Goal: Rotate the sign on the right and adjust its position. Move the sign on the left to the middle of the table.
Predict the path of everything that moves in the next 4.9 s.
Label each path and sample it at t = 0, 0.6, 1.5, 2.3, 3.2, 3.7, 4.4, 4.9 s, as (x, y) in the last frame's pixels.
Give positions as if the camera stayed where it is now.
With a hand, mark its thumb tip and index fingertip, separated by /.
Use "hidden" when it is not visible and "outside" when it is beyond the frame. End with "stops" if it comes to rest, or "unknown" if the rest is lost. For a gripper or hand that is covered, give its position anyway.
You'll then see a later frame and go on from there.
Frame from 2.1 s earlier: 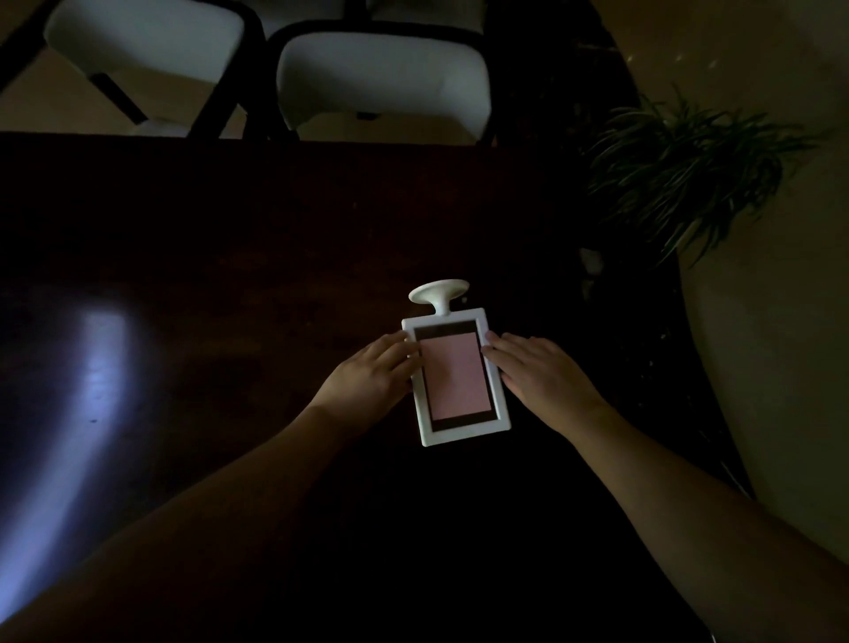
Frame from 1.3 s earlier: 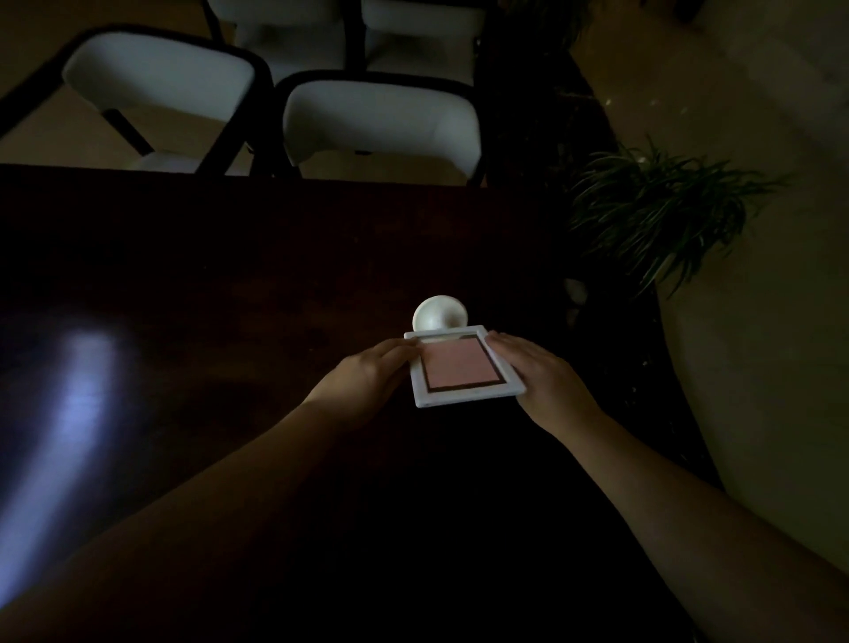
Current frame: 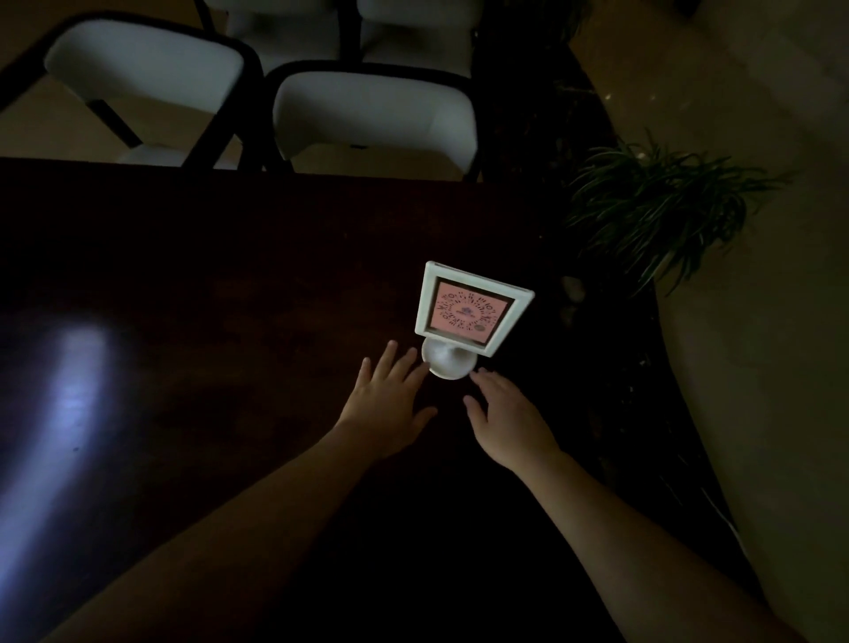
white sign stand with pink card: (467, 314) (467, 315) (406, 327) (393, 337) stops
left hand: (435, 408)/(425, 355) (447, 416)/(438, 365) (395, 437)/(380, 380) (323, 461)/(294, 391) outside outside outside outside
right hand: (467, 395)/(472, 370) (459, 408)/(458, 373) (403, 423)/(398, 388) (365, 440)/(371, 381) outside outside outside outside

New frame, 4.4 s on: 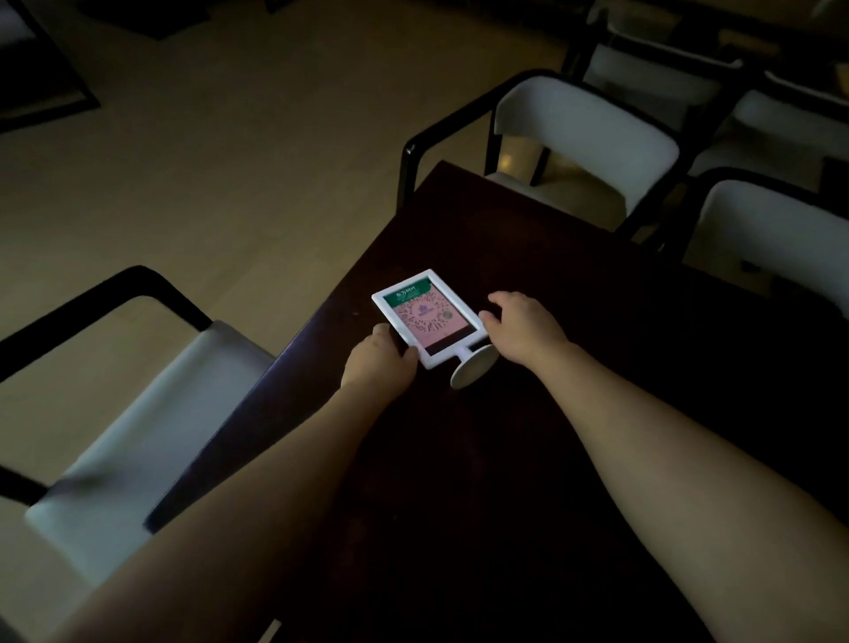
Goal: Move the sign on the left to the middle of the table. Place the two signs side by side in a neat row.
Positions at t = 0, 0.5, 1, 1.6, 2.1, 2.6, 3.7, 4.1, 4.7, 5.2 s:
white sign stand with green-topped pink card: (431, 321) (436, 318) (482, 304) (504, 346) (506, 347) (509, 348) (658, 440) (753, 495) outside outside
left hand: (413, 348)/(390, 335) (411, 346)/(412, 333) (440, 336)/(445, 307) (450, 357)/(462, 340) (442, 403)/(443, 358) (460, 438)/(465, 374) (596, 544)/(614, 477) (690, 607)/(702, 533) (794, 632)/(808, 563) (828, 604)/(841, 557)
right hand: (485, 313)/(494, 293) (492, 333)/(477, 332) (515, 351)/(514, 337) (522, 383)/(525, 373) (503, 419)/(526, 401) (453, 426)/(498, 400) (601, 518)/(633, 493) (697, 581)/(708, 543) (810, 611)/(813, 578) (836, 599)/(839, 572)

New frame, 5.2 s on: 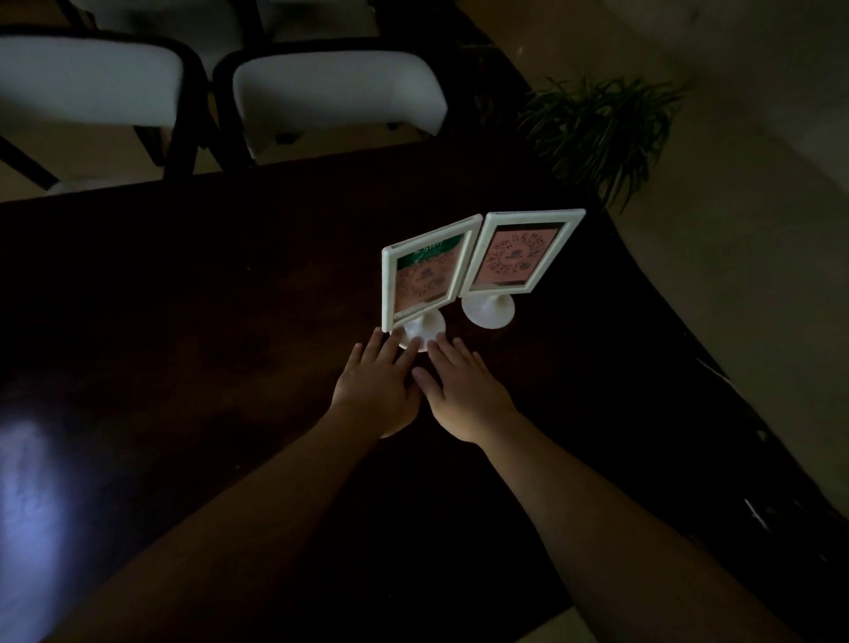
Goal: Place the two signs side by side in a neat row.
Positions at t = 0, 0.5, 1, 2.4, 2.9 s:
white sign stand with pink card: (513, 259) (513, 259) (513, 259) (506, 272) (511, 288)
white sign stand with green-topped pink card: (427, 278) (426, 279) (426, 279) (430, 298) (436, 308)
left hand: (421, 375)/(418, 331) (404, 379)/(392, 324) (361, 307)/(338, 252) (429, 249)/(434, 245) (436, 263)/(441, 255)
right hand: (418, 369)/(432, 340) (429, 372)/(445, 336) (508, 307)/(516, 264) (558, 224)/(540, 225) (563, 242)/(548, 242)

